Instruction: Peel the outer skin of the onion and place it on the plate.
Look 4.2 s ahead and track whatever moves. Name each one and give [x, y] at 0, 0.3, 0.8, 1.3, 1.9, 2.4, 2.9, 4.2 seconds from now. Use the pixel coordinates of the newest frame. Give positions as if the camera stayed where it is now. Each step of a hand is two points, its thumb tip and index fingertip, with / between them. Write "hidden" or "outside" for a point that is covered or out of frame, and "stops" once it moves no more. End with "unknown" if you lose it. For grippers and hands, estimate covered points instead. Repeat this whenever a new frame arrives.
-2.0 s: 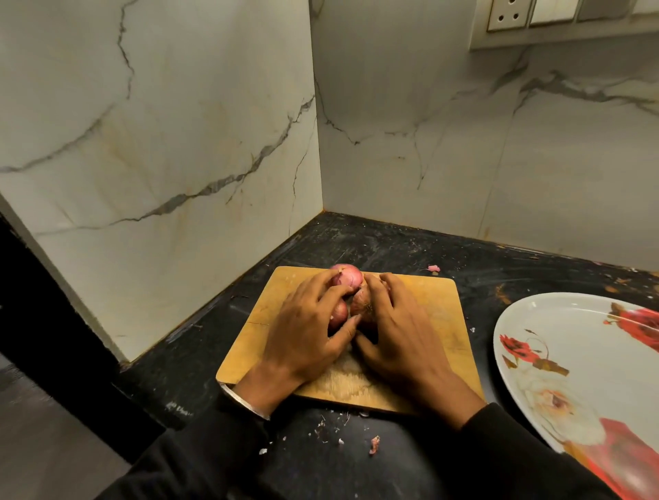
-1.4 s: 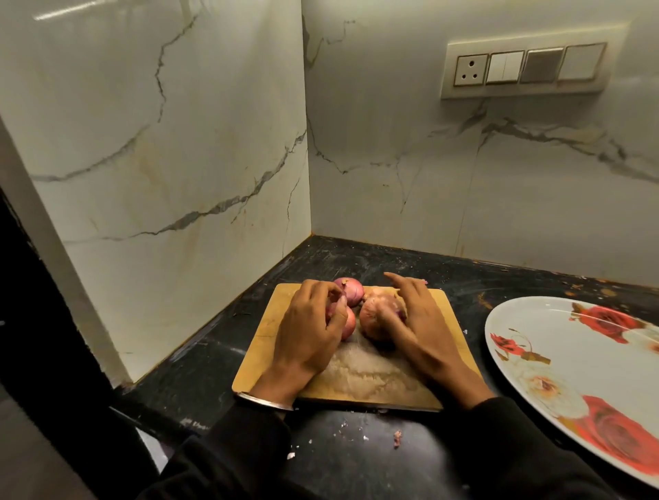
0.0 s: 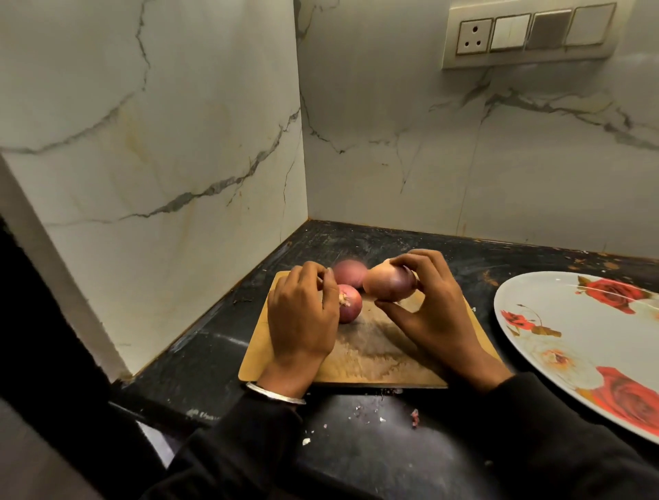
large red onion: [389, 281] [382, 281] [407, 271] [389, 253] [395, 264] [392, 279] [389, 275] [389, 270]
left hand: [330, 270]/[327, 280] [340, 261]/[341, 268] [394, 250]/[396, 253] [406, 282]/[394, 231] [418, 286]/[403, 237] [420, 315]/[404, 247] [420, 307]/[397, 249] [376, 251]/[401, 250]
right hand: [378, 304]/[395, 262] [374, 302]/[393, 263] [390, 291]/[411, 243] [411, 266]/[406, 235] [418, 265]/[419, 257] [409, 265]/[402, 255] [407, 268]/[404, 263] [404, 276]/[411, 256]

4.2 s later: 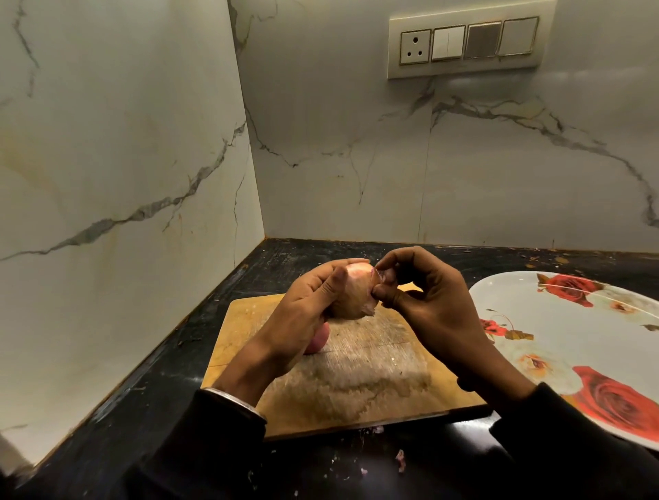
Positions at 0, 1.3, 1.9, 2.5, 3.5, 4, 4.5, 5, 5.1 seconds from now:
large red onion: [355, 290] [361, 295] [357, 291] [353, 297] [363, 289] [361, 290] [351, 282] [351, 268] [353, 270]
left hand: [339, 271]/[365, 266] [352, 276]/[373, 270] [345, 272]/[372, 269] [326, 260]/[360, 264] [351, 270]/[367, 262] [360, 273]/[366, 263] [339, 259]/[367, 274] [344, 261]/[352, 262] [343, 260]/[354, 263]
right hand: [372, 295]/[378, 271] [381, 287]/[382, 274] [382, 288]/[382, 281] [382, 282]/[374, 269] [385, 278]/[381, 265] [382, 280]/[381, 275] [371, 297]/[372, 276] [373, 289]/[378, 272] [376, 286]/[378, 273]

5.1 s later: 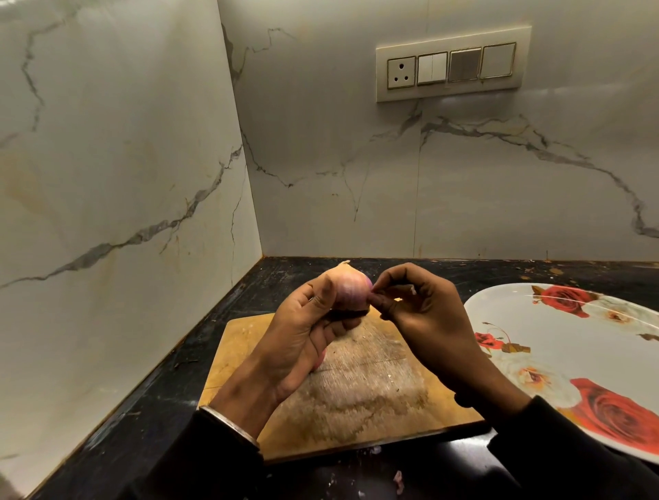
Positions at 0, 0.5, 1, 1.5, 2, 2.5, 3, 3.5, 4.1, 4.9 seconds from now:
large red onion: [346, 288] [341, 279] [344, 284] [367, 300] [371, 304] [368, 304] [368, 301] [365, 305] [362, 313] [363, 306]
large pinkish piece of onion skin: hidden [366, 326] [362, 391] stops
left hand: [335, 277]/[348, 280] [317, 276]/[344, 273] [314, 275]/[338, 276] [353, 296]/[353, 271] [355, 301]/[345, 266] [344, 300]/[344, 283] [339, 295]/[341, 284] [338, 296]/[341, 287] [339, 294]/[347, 282] [306, 281]/[316, 270]
right hand: [369, 303]/[371, 289] [360, 329]/[355, 324] [366, 316]/[352, 335] [369, 302]/[373, 279] [358, 317]/[374, 281] [353, 320]/[373, 281] [355, 315]/[374, 276] [354, 319]/[368, 280] [360, 317]/[361, 278] [378, 298]/[366, 283]

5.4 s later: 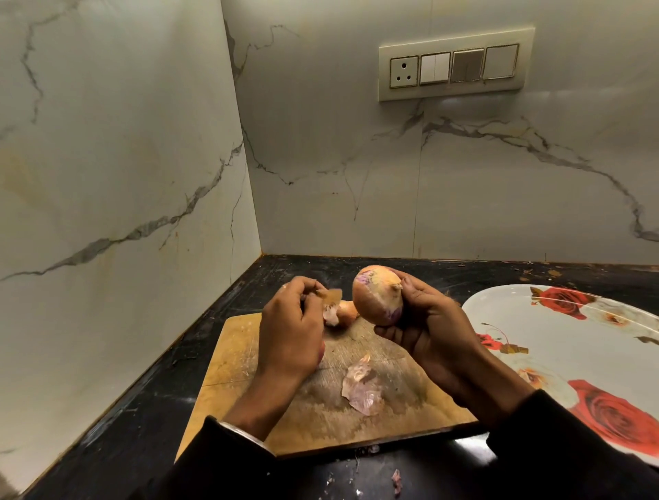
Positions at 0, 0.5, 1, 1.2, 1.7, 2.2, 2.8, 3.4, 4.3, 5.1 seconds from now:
large red onion: [378, 295] [387, 295] [371, 300] [368, 301] [366, 302] [367, 297] [370, 304] [364, 303] [361, 304] [370, 293]
tan strip of onion skin: [329, 306] [350, 343] [335, 373] stops
left hand: [311, 288]/[324, 287] [353, 301]/[356, 291] [349, 298]/[346, 274] [344, 298]/[343, 273] [337, 296]/[341, 273] [329, 294]/[340, 283] [345, 299]/[342, 277] [334, 298]/[338, 275] [336, 291]/[337, 277] [329, 291]/[333, 295]
right hand: [403, 285]/[381, 274] [398, 282]/[391, 280] [374, 310]/[375, 280] [368, 318]/[373, 283] [365, 318]/[372, 284] [381, 296]/[373, 276] [372, 302]/[371, 271] [368, 310]/[367, 274] [369, 308]/[365, 276] [387, 292]/[378, 268]

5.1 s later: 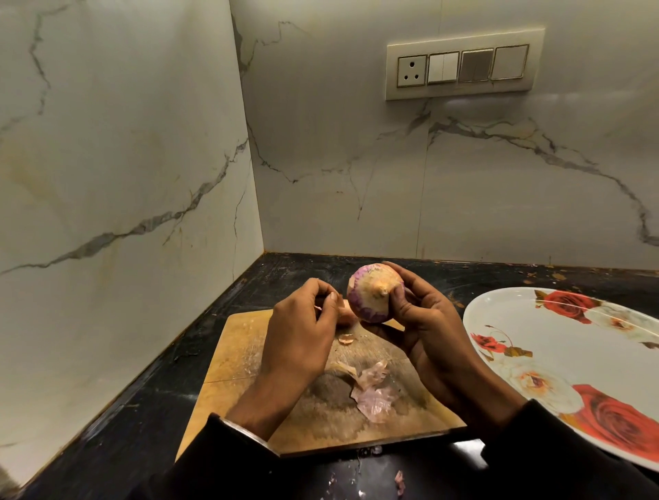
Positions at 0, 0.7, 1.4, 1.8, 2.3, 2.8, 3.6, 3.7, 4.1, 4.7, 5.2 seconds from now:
large red onion: [375, 293] [374, 298] [373, 299] [368, 299] [379, 290] [379, 293] [357, 297] [358, 300] [360, 302] stops
left hand: [333, 290]/[338, 294] [344, 294]/[348, 278] [340, 292]/[347, 278] [338, 293]/[344, 283] [332, 292]/[337, 278] [356, 286]/[361, 278] [371, 308]/[355, 273] [371, 310]/[356, 274] [371, 309]/[356, 275] [373, 311]/[358, 281] [368, 306]/[357, 273]
right hand: [392, 292]/[383, 267] [377, 306]/[380, 274] [380, 308]/[378, 275] [378, 304]/[377, 274] [405, 282]/[384, 267] [394, 293]/[387, 267] [379, 298]/[379, 274] [379, 299]/[380, 276] [385, 295]/[383, 275] [378, 304]/[378, 283] [393, 296]/[390, 282]

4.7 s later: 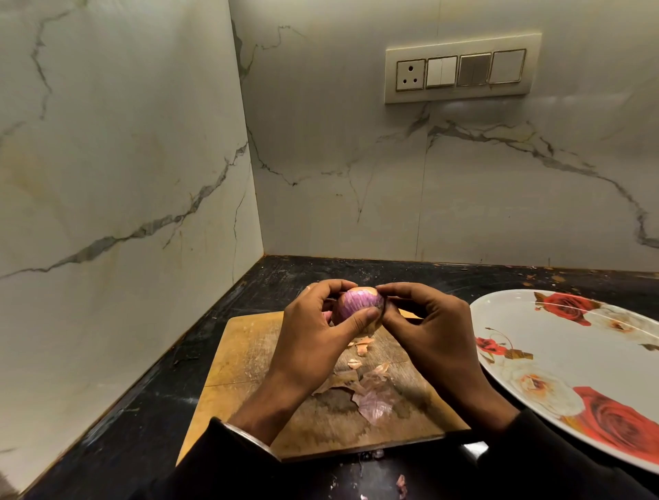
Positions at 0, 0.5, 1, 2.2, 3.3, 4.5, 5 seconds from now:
left hand: [374, 314]/[358, 284] [368, 309]/[358, 276] [357, 298]/[355, 275] [374, 314]/[347, 268] [384, 329]/[356, 273] [378, 328]/[357, 271] [383, 325]/[357, 267]
right hand: [379, 307]/[379, 286] [394, 299]/[390, 285] [382, 298]/[372, 285] [389, 303]/[380, 288] [382, 323]/[367, 314] [389, 299]/[386, 287] [394, 297]/[391, 285]

